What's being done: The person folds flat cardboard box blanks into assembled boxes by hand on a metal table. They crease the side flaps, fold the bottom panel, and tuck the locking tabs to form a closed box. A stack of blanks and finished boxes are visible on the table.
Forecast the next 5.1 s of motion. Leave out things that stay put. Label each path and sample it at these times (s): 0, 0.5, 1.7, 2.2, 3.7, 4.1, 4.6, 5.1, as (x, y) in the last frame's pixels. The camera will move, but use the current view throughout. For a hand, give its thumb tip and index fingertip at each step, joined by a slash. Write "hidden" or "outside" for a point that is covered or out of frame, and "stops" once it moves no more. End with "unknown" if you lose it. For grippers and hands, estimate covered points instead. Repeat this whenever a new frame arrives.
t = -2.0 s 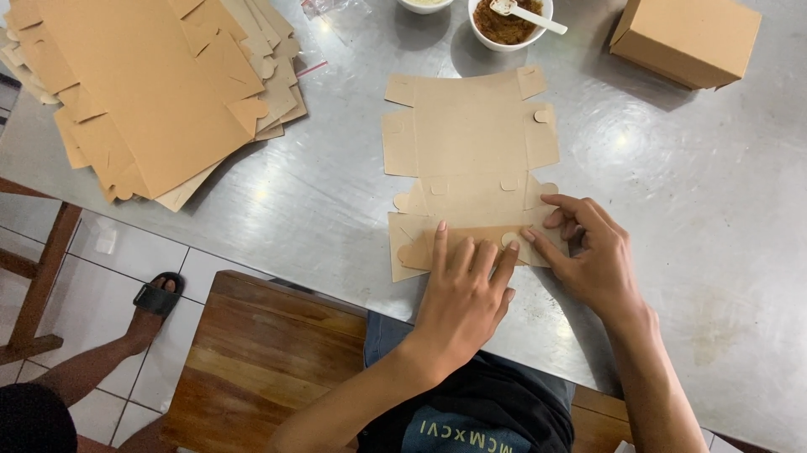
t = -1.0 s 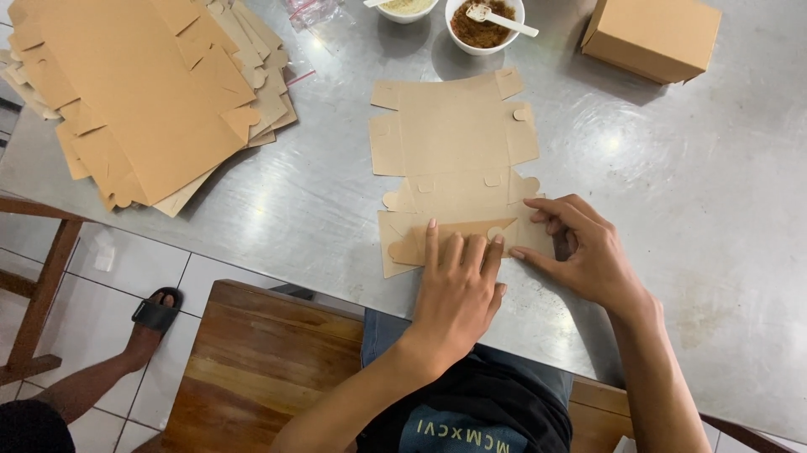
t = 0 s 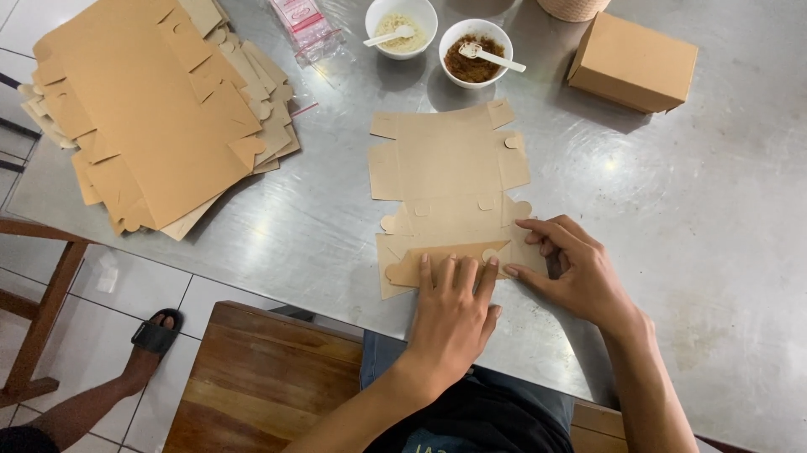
left hand: (499, 310)/(494, 260) (498, 307)/(494, 260) (498, 308)/(494, 261) (499, 307)/(495, 261) (478, 302)/(477, 258) (417, 293)/(401, 261) (417, 295)/(419, 269) (407, 256)/(407, 236)
right hand: (511, 271)/(519, 223) (511, 253)/(518, 219) (511, 248)/(518, 224) (511, 258)/(514, 226) (504, 255)/(516, 229) (486, 265)/(437, 264) (479, 267)/(430, 264) (478, 261)/(425, 267)

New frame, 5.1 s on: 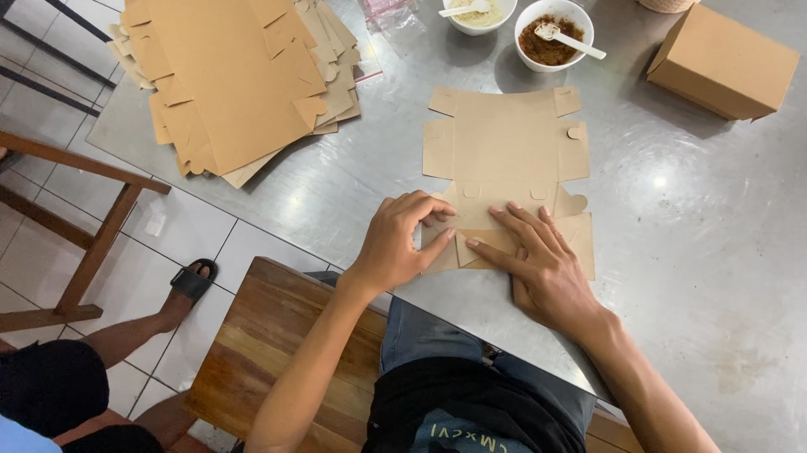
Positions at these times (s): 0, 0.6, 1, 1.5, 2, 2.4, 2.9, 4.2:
left hand: (452, 234)/(455, 214) (457, 254)/(457, 208) (457, 264)/(458, 206) (459, 244)/(457, 202) (461, 264)/(463, 210) (461, 264)/(463, 213) (467, 242)/(459, 208) (440, 273)/(473, 280)
right hand: (525, 250)/(469, 248) (522, 248)/(467, 249) (521, 250)/(468, 251) (523, 250)/(468, 249) (523, 251)/(471, 250) (521, 253)/(474, 250) (546, 244)/(535, 207) (564, 276)/(574, 242)

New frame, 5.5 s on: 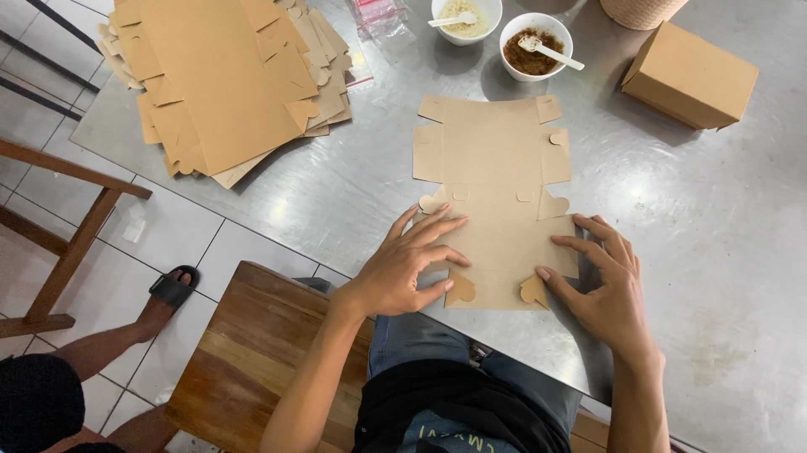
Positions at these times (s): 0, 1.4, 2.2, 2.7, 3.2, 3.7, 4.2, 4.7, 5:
tan cardboard box blank: (492, 196) (488, 189) (491, 189) (489, 191) (490, 188) (488, 189) (494, 193) (491, 198) (487, 217)
left hand: (454, 283)/(467, 270) (458, 275)/(457, 269) (445, 278)/(459, 282) (460, 279)/(465, 259) (466, 273)/(468, 228) (504, 292)/(505, 283) (502, 305)/(503, 300) (516, 304)/(521, 301) (557, 357)/(564, 321)
right hand: (540, 274)/(554, 241) (559, 264)/(566, 251) (570, 256)/(575, 243) (567, 287)/(546, 245) (547, 267)/(581, 223) (586, 255)/(582, 230) (590, 248)/(589, 235) (582, 259)/(583, 243) (604, 245)/(599, 229)

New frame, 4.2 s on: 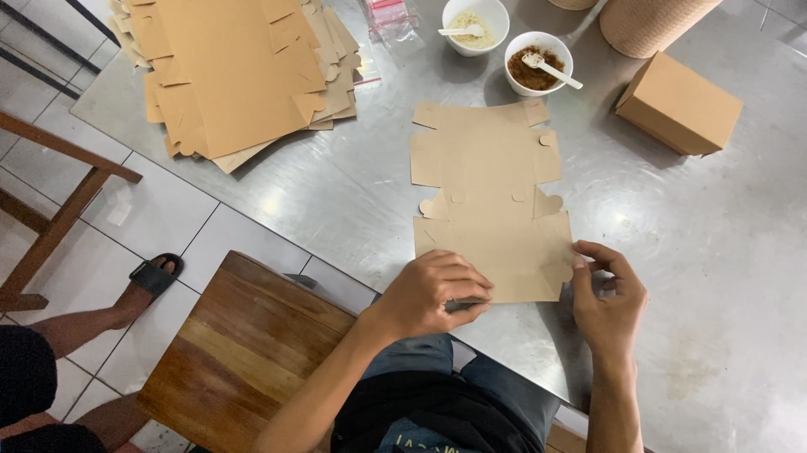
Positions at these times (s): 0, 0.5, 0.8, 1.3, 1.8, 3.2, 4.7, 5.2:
tan cardboard box blank: (488, 200) (486, 204) (480, 222) (484, 225) (480, 219) (484, 207) (484, 215) (480, 217)
left hand: (489, 308)/(490, 303) (503, 309)/(508, 306) (539, 361)/(548, 326) (385, 189)/(383, 240) (470, 251)/(459, 211) (520, 286)/(518, 246) (506, 286)/(507, 257) (507, 289)/(510, 262)
right hand: (577, 260)/(576, 247) (568, 270)/(570, 255) (589, 258)/(586, 242) (593, 256)/(595, 235) (589, 231)/(570, 215) (530, 267)/(564, 213) (507, 295)/(548, 217) (550, 243)/(583, 203)

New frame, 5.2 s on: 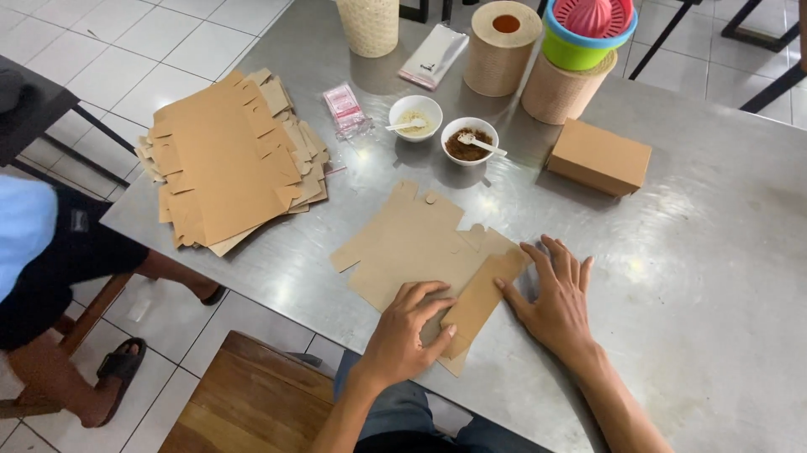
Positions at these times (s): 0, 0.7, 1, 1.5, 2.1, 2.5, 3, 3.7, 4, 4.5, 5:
tan cardboard box blank: (429, 267) (426, 263) (425, 260) (426, 258) (448, 253) (478, 254) stops
left hand: (453, 328)/(457, 303) (448, 320)/(455, 298) (449, 319)/(454, 297) (460, 335)/(467, 303) (475, 316)/(483, 296) (513, 268)/(513, 264) (516, 268)/(521, 267) (522, 288)/(526, 285) stops
right hand: (499, 284)/(523, 245) (469, 334)/(497, 254) (479, 309)/(508, 248) (492, 301)/(496, 258) (521, 304)/(519, 296) (545, 289)/(540, 282) (558, 275)/(548, 268) (547, 292)/(547, 282) (543, 294)/(546, 287) (540, 299)/(546, 293) (536, 298)/(541, 294)

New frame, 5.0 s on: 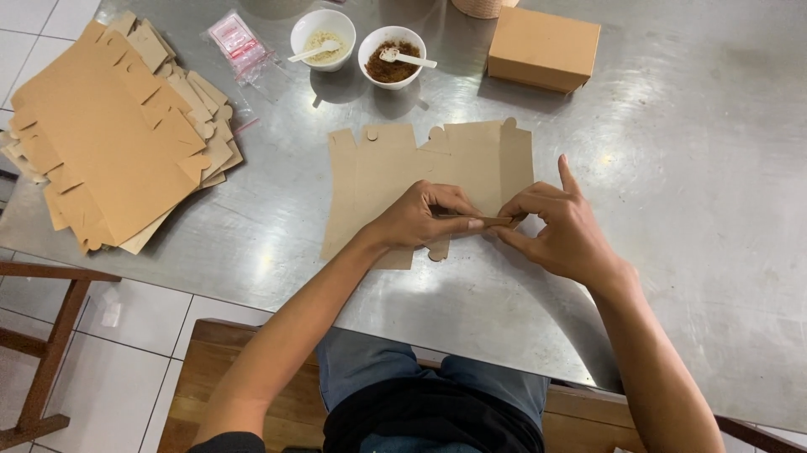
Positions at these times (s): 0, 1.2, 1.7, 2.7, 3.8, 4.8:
tan cardboard box blank: (427, 190) (426, 199) (438, 200) (441, 212) (422, 209) (439, 206)
left hand: (480, 229)/(486, 221) (491, 248)/(496, 242) (490, 230)/(499, 219) (491, 283)/(503, 237) (417, 178)/(402, 118) (459, 247)/(460, 177)
right hand: (496, 230)/(501, 225) (536, 186)/(535, 153) (520, 237)/(525, 218) (542, 216)/(553, 220) (457, 217)/(450, 207) (483, 168)/(494, 139)

